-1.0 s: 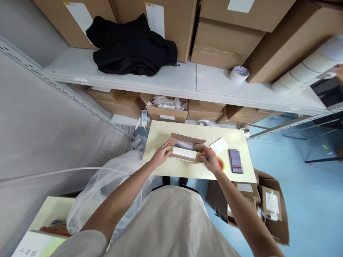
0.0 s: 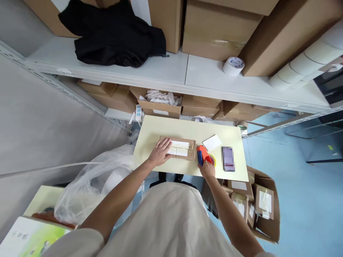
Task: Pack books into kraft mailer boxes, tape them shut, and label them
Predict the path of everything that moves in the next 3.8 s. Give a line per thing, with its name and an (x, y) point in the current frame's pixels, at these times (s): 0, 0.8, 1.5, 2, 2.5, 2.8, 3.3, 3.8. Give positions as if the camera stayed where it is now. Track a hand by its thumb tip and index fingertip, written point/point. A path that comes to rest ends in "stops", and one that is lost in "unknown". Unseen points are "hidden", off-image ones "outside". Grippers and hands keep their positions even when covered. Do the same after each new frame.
orange and blue tape dispenser: (205, 156) (186, 148) (187, 149) (192, 151) (190, 152) (192, 150) (204, 148) (211, 149)
left hand: (172, 154)/(173, 144) (172, 155)/(175, 150) (178, 146)/(177, 143) (155, 146)/(155, 144) (167, 152)/(159, 139) (172, 162)/(176, 138) (166, 159)/(170, 137) (191, 160)/(192, 144)
right hand: (200, 164)/(203, 160) (190, 140)/(198, 147) (192, 142)/(200, 150) (196, 145)/(204, 152) (194, 145)/(202, 153) (194, 144)/(201, 152) (207, 143)/(212, 150) (212, 148)/(219, 152)

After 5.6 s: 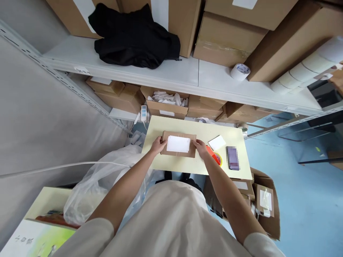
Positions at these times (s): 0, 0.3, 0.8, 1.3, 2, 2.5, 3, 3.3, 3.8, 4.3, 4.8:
small kraft mailer box: (178, 144) (177, 141) (177, 140) (190, 137) (196, 144) (186, 146) (183, 143) (179, 139) (183, 139) (183, 141) (182, 136)
orange and blue tape dispenser: (214, 156) (214, 156) (211, 156) (216, 153) (209, 165) (192, 171) (193, 168) (200, 143) (196, 142) (199, 173) (200, 143)
left hand: (166, 141)/(164, 138) (166, 140)/(160, 132) (194, 143)/(192, 131) (204, 140)/(200, 132) (198, 145)/(196, 144) (189, 149)/(190, 143) (179, 149)/(182, 139) (182, 133)/(176, 126) (188, 138)/(188, 127) (187, 138)/(187, 126) (186, 140)/(181, 127)

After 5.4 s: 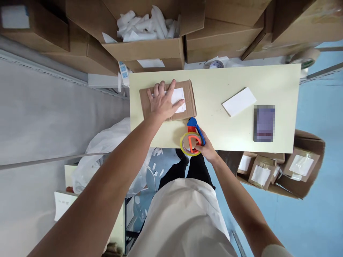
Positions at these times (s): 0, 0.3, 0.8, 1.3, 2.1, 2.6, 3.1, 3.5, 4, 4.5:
small kraft mailer box: (169, 101) (170, 101) (173, 100) (171, 101) (171, 106) (173, 107) (173, 108) (174, 111) (174, 110) (171, 116)
orange and blue tape dispenser: (192, 138) (200, 101) (203, 148) (208, 103) (215, 116) (183, 147) (246, 136) hidden hidden hidden
left hand: (180, 104)/(172, 82) (177, 106)/(167, 80) (179, 106)/(174, 81) (176, 118)/(164, 88) (182, 121)/(182, 89) (185, 121)/(182, 89) (160, 115)/(147, 99) (160, 119)/(152, 104) (157, 124)/(139, 114) (154, 132)/(154, 124)
right hand: (197, 147)/(200, 128) (203, 110)/(199, 95) (205, 153)/(203, 131) (212, 109)/(205, 97) (218, 125)/(211, 111) (189, 143)/(185, 137) (269, 160)/(271, 128) unknown

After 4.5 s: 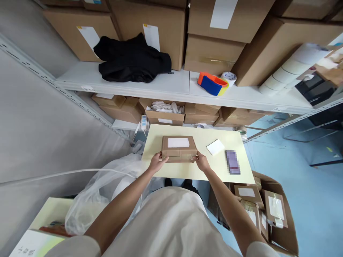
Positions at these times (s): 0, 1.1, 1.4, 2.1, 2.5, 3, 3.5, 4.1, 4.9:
small kraft mailer box: (179, 148) (188, 152) (188, 149) stops
white adhesive label: (215, 147) (215, 147) (215, 147) (215, 147) (215, 147) (215, 146) (223, 141) (210, 128) (213, 130)
left hand: (169, 157)/(167, 153) (175, 152)/(173, 145) (174, 152)/(173, 144) (175, 152)/(176, 146) (180, 149)/(179, 145) (211, 150)/(212, 149) (216, 144)/(218, 145) (220, 138)/(222, 142) (215, 123)/(214, 125)
right hand: (194, 157)/(193, 150) (197, 158)/(204, 147) (199, 154)/(202, 145) (200, 153)/(200, 148) (206, 153)/(204, 147) (212, 153)/(213, 149) (220, 148)/(216, 147) (219, 140)/(216, 143) (219, 139)/(224, 134)

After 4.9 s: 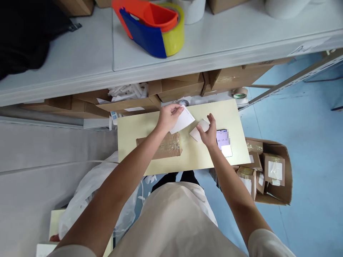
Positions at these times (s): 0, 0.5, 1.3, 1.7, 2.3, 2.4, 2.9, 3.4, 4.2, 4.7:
white adhesive label: (182, 119) (163, 155) (131, 201) (123, 219) (115, 209) (114, 206) (112, 196) (115, 193) (172, 159) (166, 160)
white label backing paper: hidden hidden hidden hidden hidden hidden hidden hidden (130, 144) (134, 108)
left hand: (184, 108)/(185, 109) (154, 166)/(154, 159) (125, 213)/(137, 199) (116, 225)/(128, 212) (123, 219)/(134, 210) (125, 217)/(135, 210) (128, 209)/(137, 205) (129, 208)/(134, 209) (98, 146)/(100, 148) (105, 114)/(101, 105)
right hand: (197, 127)/(206, 116) (179, 151)/(191, 134) (142, 204)/(137, 197) (136, 215)/(132, 204) (133, 215)/(128, 204) (133, 214)/(128, 203) (135, 212)/(130, 200) (138, 204)/(139, 197) (189, 175)/(192, 174) (180, 173)/(182, 173)

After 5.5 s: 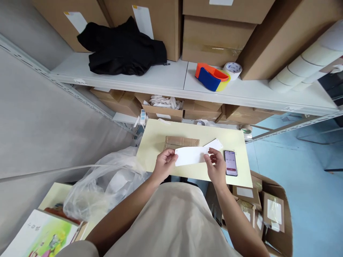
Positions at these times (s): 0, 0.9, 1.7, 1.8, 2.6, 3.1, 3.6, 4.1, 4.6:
small kraft mailer box: (181, 143) (181, 143) (183, 148) (183, 148) (183, 153) (220, 191) (272, 210) stops
white adhesive label: (191, 156) (184, 152) (186, 150) (186, 149) (184, 154) (215, 188) (272, 209) stops
left hand: (178, 155)/(177, 156) (172, 145)/(167, 139) (169, 154)/(175, 150) (168, 156)/(173, 152) (171, 151)/(167, 147) (232, 187)/(229, 177) (288, 220)/(287, 201) (195, 183)/(193, 178) (183, 175)/(182, 171)
right hand: (206, 155)/(206, 154) (193, 147)/(196, 144) (187, 160)/(189, 151) (189, 159)/(192, 151) (197, 158)/(199, 157) (262, 227)/(261, 221) unknown

